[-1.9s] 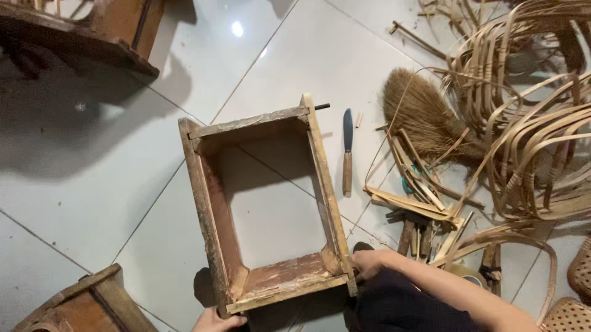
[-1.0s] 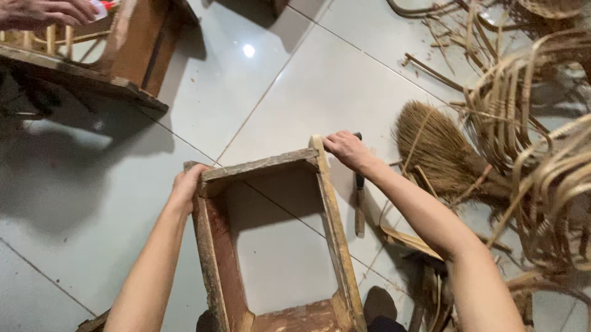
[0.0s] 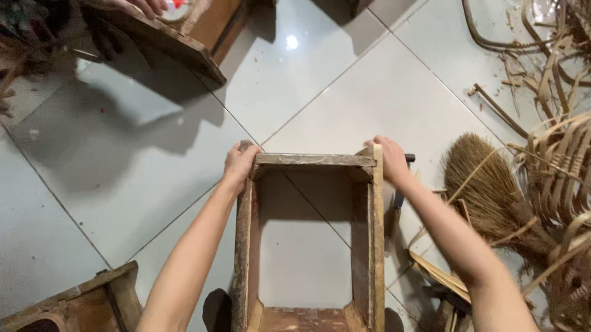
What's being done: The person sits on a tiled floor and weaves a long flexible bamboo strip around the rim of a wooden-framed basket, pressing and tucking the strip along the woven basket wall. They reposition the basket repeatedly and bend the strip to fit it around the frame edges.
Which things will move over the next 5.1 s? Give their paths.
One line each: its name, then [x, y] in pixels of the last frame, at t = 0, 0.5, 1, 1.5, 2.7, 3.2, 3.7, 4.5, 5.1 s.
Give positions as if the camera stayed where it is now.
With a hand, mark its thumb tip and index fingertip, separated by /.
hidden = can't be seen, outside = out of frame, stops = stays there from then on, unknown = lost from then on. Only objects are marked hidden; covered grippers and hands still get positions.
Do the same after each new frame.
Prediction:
black tubular socket wrench: [406, 159] [406, 157] [405, 159] [405, 159] hidden hidden [407, 158] [407, 159] [435, 164]
left hand: [257, 148]/[255, 149] [257, 148]/[254, 150] [258, 145]/[253, 150] [258, 144]/[253, 149] [259, 146]/[262, 149] [260, 146]/[262, 149] [259, 144]/[260, 147] [257, 145]/[244, 135] [261, 137]/[243, 118]
right hand: [363, 150]/[362, 140] [366, 152]/[365, 135] [364, 152]/[366, 134] [363, 156]/[367, 138] [357, 169]/[348, 160] [356, 167]/[353, 159] [362, 161]/[359, 155] [359, 161]/[356, 153] [389, 157]/[392, 150]

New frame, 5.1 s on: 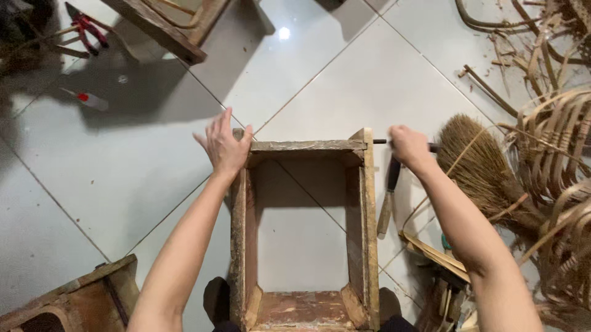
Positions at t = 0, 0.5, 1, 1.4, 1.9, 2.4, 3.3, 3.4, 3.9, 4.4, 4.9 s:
rectangular wooden mold frame: [305, 235] [294, 223] [269, 173] [273, 150] [273, 150] [273, 150] [273, 150] [273, 150] [273, 150] [261, 185] [283, 225]
black tubular socket wrench: [429, 148] [438, 225] [402, 258] [392, 269] hidden hidden [397, 309] stops
rounded rectangular bamboo hoop: hidden hidden hidden hidden hidden hidden hidden hidden outside outside [503, 289]
rounded rectangular bamboo hoop: hidden hidden hidden hidden hidden hidden hidden hidden outside outside [505, 296]
left hand: [256, 127]/[238, 108] [268, 146]/[243, 143] [185, 190]/[173, 204] [208, 263]/[207, 227] outside outside outside outside outside [282, 272]/[291, 252] [298, 288]/[302, 262]
right hand: [384, 142]/[387, 136] [394, 209]/[399, 206] [392, 256]/[400, 244] [389, 270]/[393, 252] [394, 276]/[399, 254] [396, 286]/[401, 262] outside outside outside outside [431, 317]/[430, 308]

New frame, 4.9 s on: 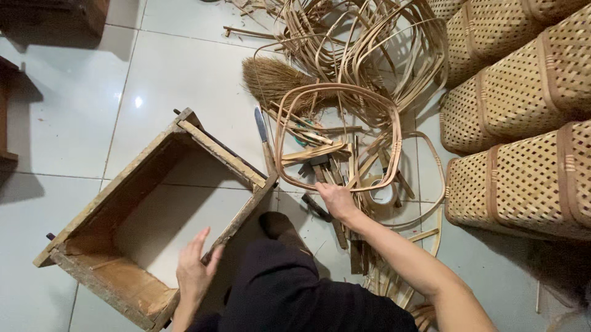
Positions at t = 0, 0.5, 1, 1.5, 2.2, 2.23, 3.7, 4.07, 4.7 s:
rounded rectangular bamboo hoop: [338, 138] [263, 143] [190, 158] [154, 181] [157, 191] [158, 192] [173, 194] [172, 197] [177, 193]
rounded rectangular bamboo hoop: [340, 141] [326, 128] [360, 136] stops
left hand: [222, 247]/[209, 228] [215, 192]/[218, 178] [152, 251]/[153, 233] [171, 272]/[153, 269] [186, 277]/[163, 282] [187, 277]/[163, 282] [196, 279]/[173, 277] [197, 277]/[174, 278] [199, 274]/[175, 279]
right hand: [322, 191]/[318, 186] [319, 197]/[312, 189] [250, 212]/[226, 209] [211, 223]/[195, 231] [225, 160]/[213, 130] [230, 162]/[217, 132] [245, 198]/[251, 190] [264, 187]/[251, 182] [267, 177]/[268, 175]

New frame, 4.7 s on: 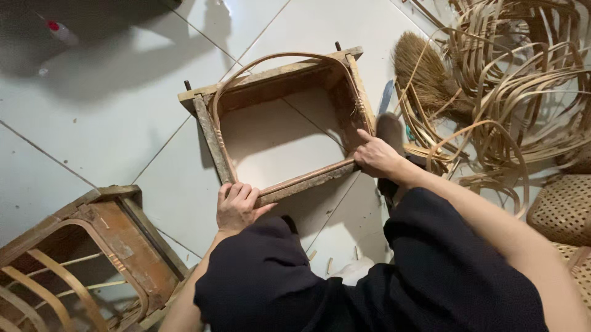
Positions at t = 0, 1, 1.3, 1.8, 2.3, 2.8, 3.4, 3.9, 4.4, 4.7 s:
rounded rectangular bamboo hoop: [290, 125] [292, 128] [291, 131] [294, 133] [294, 132] [293, 132] [287, 140] [286, 140] [292, 139] [292, 141]
left hand: [275, 205]/[255, 195] [268, 212]/[253, 201] [231, 169]/[223, 169] [217, 139]/[200, 143] [231, 172]/[217, 172] [236, 160]/[216, 140] [284, 104]/[278, 97] [284, 98]/[280, 76] [307, 92]/[285, 71] [309, 88]/[288, 74]
right hand: [363, 159]/[365, 157] [281, 71]/[267, 64] [286, 88]/[272, 74] [292, 101]/[278, 90] [289, 96]/[276, 87] [290, 97]/[277, 89] [353, 94]/[354, 60] [359, 96]/[352, 62] stops

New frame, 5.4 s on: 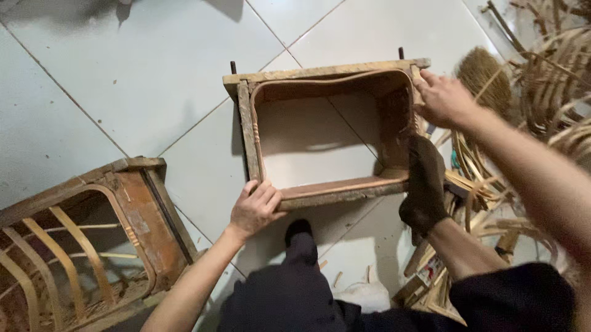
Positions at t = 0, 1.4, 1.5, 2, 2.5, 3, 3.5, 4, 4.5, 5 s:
rectangular wooden mold frame: [331, 136] [331, 136] [331, 136] [331, 136] [331, 136] [331, 136] [328, 145] [346, 98] [326, 146] [332, 148]
rounded rectangular bamboo hoop: [332, 135] [313, 144] [312, 144] [320, 143] [318, 142] [326, 142] [328, 148] [323, 151] stops
left hand: [283, 212]/[277, 194] [361, 208]/[357, 202] [359, 209]/[356, 205] [353, 216]/[363, 191] [340, 181]/[347, 153] [330, 88]/[329, 74] [233, 162]/[231, 151] [214, 157]/[210, 145] [222, 176]/[217, 162] [186, 164]/[183, 154]
right hand: [415, 104]/[417, 72] [394, 197]/[388, 193] [392, 202]/[387, 195] [399, 205]/[386, 185] [398, 201]/[387, 183] [390, 207]/[384, 182] [397, 133]/[400, 129] [444, 118]/[438, 123] [412, 162]/[407, 154] [451, 229]/[476, 221]

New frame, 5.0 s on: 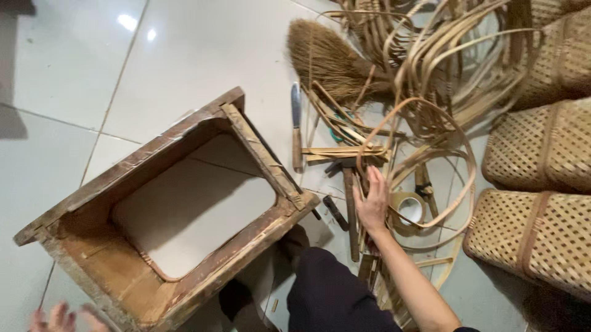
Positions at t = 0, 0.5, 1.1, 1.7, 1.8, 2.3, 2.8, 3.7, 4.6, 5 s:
rounded rectangular bamboo hoop: [428, 164] [356, 118] [206, 193] [188, 171] [186, 172] [179, 174] [180, 185] [180, 189] [186, 186] [188, 185]
left hand: [69, 289]/[60, 280] [127, 273]/[112, 254] [71, 328]/[82, 285] [167, 277]/[157, 271] [170, 282]/[153, 274] [178, 293]/[162, 279] [177, 299]/[163, 285] [179, 292]/[161, 286] [193, 287]/[170, 281] [198, 284]/[170, 282]
right hand: [357, 186]/[370, 168] [315, 211]/[312, 206] [293, 175]/[280, 138] [253, 225]/[232, 228] [247, 228]/[230, 228] [230, 233]/[224, 229] [278, 183]/[272, 149] [284, 206]/[277, 189] [293, 201]/[295, 190] [296, 194]/[302, 188]

